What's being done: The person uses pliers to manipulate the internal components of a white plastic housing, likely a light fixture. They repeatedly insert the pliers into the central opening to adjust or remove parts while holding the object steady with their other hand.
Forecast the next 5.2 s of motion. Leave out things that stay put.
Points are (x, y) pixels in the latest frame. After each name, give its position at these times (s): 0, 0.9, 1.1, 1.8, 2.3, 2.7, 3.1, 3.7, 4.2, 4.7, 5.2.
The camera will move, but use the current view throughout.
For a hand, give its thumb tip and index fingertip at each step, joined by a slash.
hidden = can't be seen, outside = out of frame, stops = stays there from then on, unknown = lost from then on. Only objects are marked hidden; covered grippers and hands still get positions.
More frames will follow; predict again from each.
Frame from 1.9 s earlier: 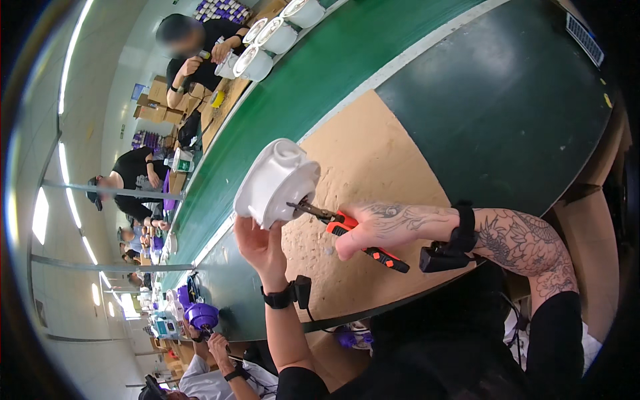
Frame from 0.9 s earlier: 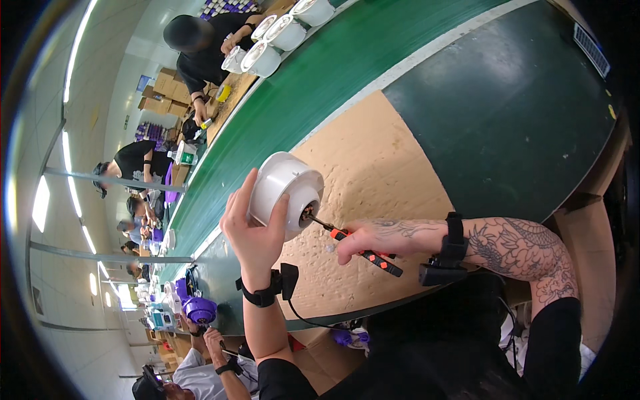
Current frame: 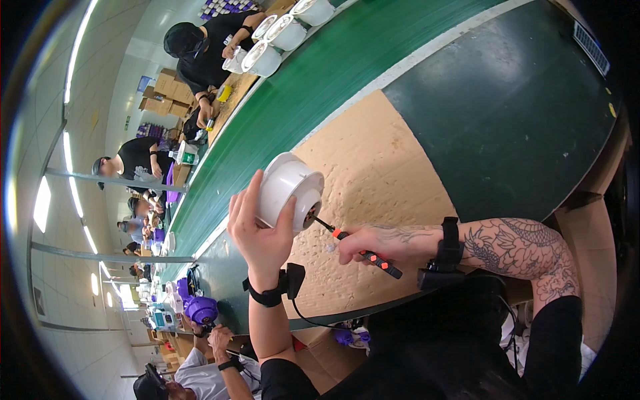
white plastic housing: (290, 193) (289, 205) (291, 204) (290, 198) (284, 186) (268, 182) (284, 210) (293, 207) (295, 204) (297, 204) (278, 202)
left hand: (289, 200)/(260, 171) (280, 194)/(263, 177) (282, 194)/(264, 176) (289, 202)/(262, 175) (279, 197)/(244, 180) (269, 190)/(236, 170) (267, 199)/(251, 183) (287, 199)/(263, 180) (292, 199)/(268, 179) (295, 201)/(268, 181) (279, 225)/(233, 215)

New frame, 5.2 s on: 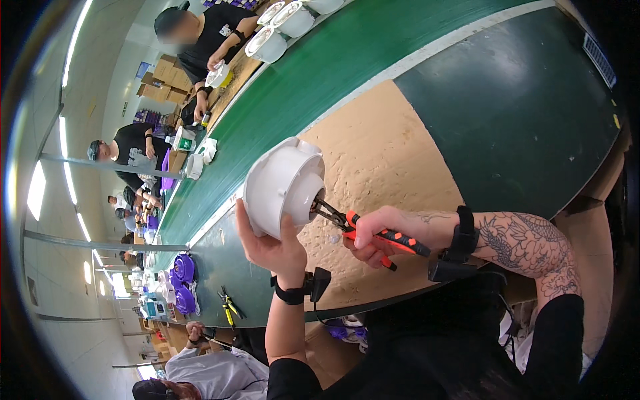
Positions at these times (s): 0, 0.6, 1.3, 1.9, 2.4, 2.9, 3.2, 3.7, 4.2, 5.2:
white plastic housing: (284, 188) (325, 165) (304, 174) (272, 172) (296, 193) (303, 183) (308, 172) (311, 170) (312, 170) (310, 147)
orange and black pliers: (359, 227) (362, 221) (362, 224) (357, 249) (362, 242) (361, 227) (361, 221) (363, 227) (368, 225) (368, 202)
left hand: (285, 211)/(235, 200) (328, 179)/(308, 135) (305, 174)/(275, 163) (269, 165)/(246, 164) (290, 176)/(271, 168) (308, 173)/(284, 160) (317, 168)/(291, 152) (322, 171)/(296, 156) (322, 172)/(297, 154) (318, 154)/(281, 145)
right hand: (350, 237)/(369, 241) (355, 241)/(376, 236) (350, 247)/(367, 239) (354, 269)/(369, 268) (355, 260)/(369, 256) (352, 239)/(377, 241) (348, 229)/(374, 234) (348, 239)/(370, 239) (351, 238)/(368, 241) (370, 202)/(363, 221)

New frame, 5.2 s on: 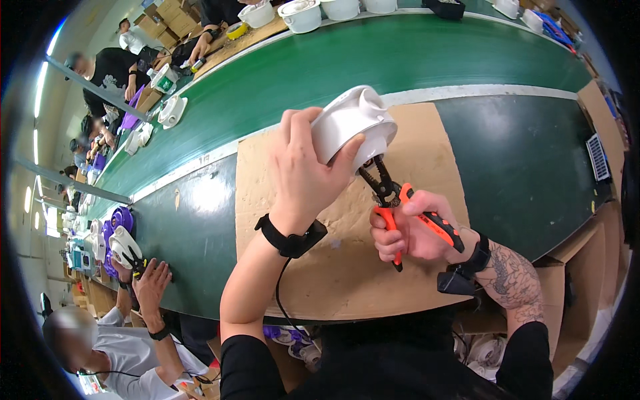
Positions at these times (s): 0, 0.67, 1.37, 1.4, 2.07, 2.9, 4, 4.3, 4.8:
white plastic housing: (354, 128) (368, 130) (363, 126) (362, 126) (372, 125) (397, 118) (387, 124) (386, 125) (395, 116)
orange and black pliers: (399, 207) (398, 203) (410, 193) (407, 193) (401, 188) (415, 195) stops
left hand: (358, 139)/(321, 112) (374, 132)/(346, 105) (377, 106)/(357, 92) (376, 106)/(357, 92) (387, 109)/(364, 95) (406, 119)/(385, 93) (398, 117)/(373, 93) (397, 114)/(373, 91) (406, 118)/(383, 91)
right hand: (406, 208)/(384, 226) (390, 204)/(396, 218) (395, 203)/(419, 208) (392, 202)/(416, 206) (377, 198)/(407, 195) (405, 202)/(418, 211) (400, 193)/(408, 208) (398, 190)/(406, 209) (407, 191)/(404, 211)

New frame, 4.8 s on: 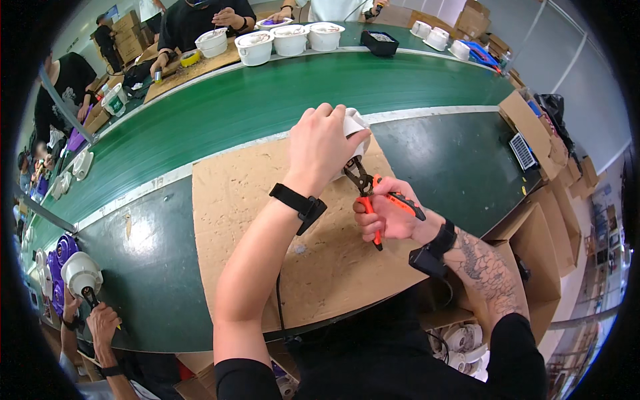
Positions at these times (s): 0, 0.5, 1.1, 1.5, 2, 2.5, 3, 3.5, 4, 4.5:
white plastic housing: (354, 132) (362, 135) (339, 140) (320, 164) (323, 165) stops
orange and black pliers: (374, 194) (380, 199) (416, 224) (388, 216) (383, 209) (394, 216) (405, 219) (367, 233) (390, 220) (382, 237)
left hand: (363, 133)/(344, 112) (369, 137)/(350, 115) (349, 123)/(328, 111) (340, 136)/(325, 133) (341, 136)/(327, 133) (337, 135)/(322, 133) stops
right hand: (371, 190)/(369, 209) (368, 199)/(378, 211) (407, 242)/(413, 229) (382, 232)/(374, 228) (404, 231)/(400, 223) (405, 255)/(388, 226) (429, 227)/(422, 215) (369, 250)/(366, 231) (396, 233)/(403, 222) (384, 264)/(377, 239)

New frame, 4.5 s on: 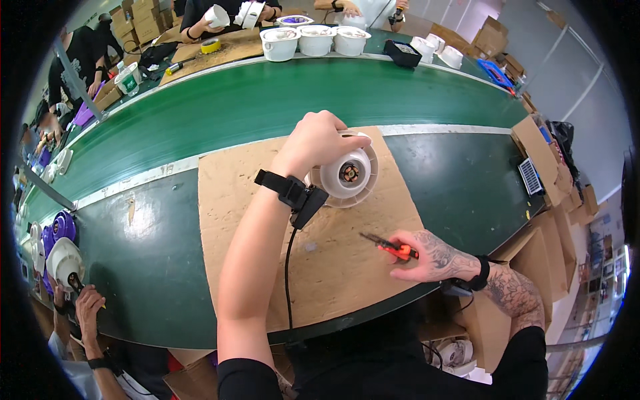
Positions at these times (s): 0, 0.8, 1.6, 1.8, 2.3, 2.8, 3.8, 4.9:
white plastic housing: (346, 171) (354, 177) (364, 180) (363, 180) (363, 181) (387, 175) (383, 166) (379, 142)
orange and black pliers: (395, 248) (407, 192) (408, 205) (410, 205) (407, 210) (409, 222) (406, 228) (394, 203)
left hand: (365, 143)/(342, 141) (368, 146)/(336, 150) (380, 153)/(348, 150) (378, 150)/(347, 149) (379, 153)/(349, 150) (406, 153)/(380, 139) (401, 151)/(379, 127) (390, 140)/(371, 112)
right hand: (394, 274)/(389, 249) (425, 218)/(425, 189) (415, 237)/(421, 216) (414, 233)/(428, 227) (407, 231)/(421, 226) (405, 241)/(417, 239) (398, 236)/(400, 246) (382, 209)/(392, 216)

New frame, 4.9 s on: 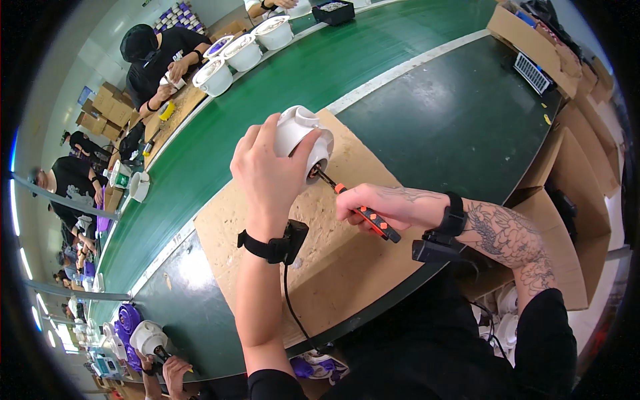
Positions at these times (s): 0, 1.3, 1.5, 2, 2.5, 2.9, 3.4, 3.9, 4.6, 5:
white plastic housing: (304, 144) (302, 161) (305, 159) (311, 158) (313, 159) (317, 158) (311, 141) (311, 133) (324, 149) (305, 109)
orange and black pliers: (349, 198) (358, 212) (357, 215) (353, 221) (355, 221) (355, 218) (362, 204) (361, 196) (348, 217) (388, 179)
left hand: (314, 134)/(280, 119) (303, 139)/(276, 132) (311, 144)/(282, 130) (320, 150)/(290, 129) (317, 153)/(291, 130) (327, 155)/(298, 132) (314, 142)/(278, 117) (314, 142)/(272, 122) (336, 144)/(312, 114) (299, 130)/(239, 88)
right hand: (336, 212)/(353, 212) (343, 225)/(360, 228) (346, 231)/(355, 233) (340, 236)/(351, 238) (342, 232)/(357, 240) (341, 231)/(362, 237) (356, 210)/(364, 220) (350, 210)/(358, 213) (344, 228)/(354, 230) (384, 182)/(382, 204)

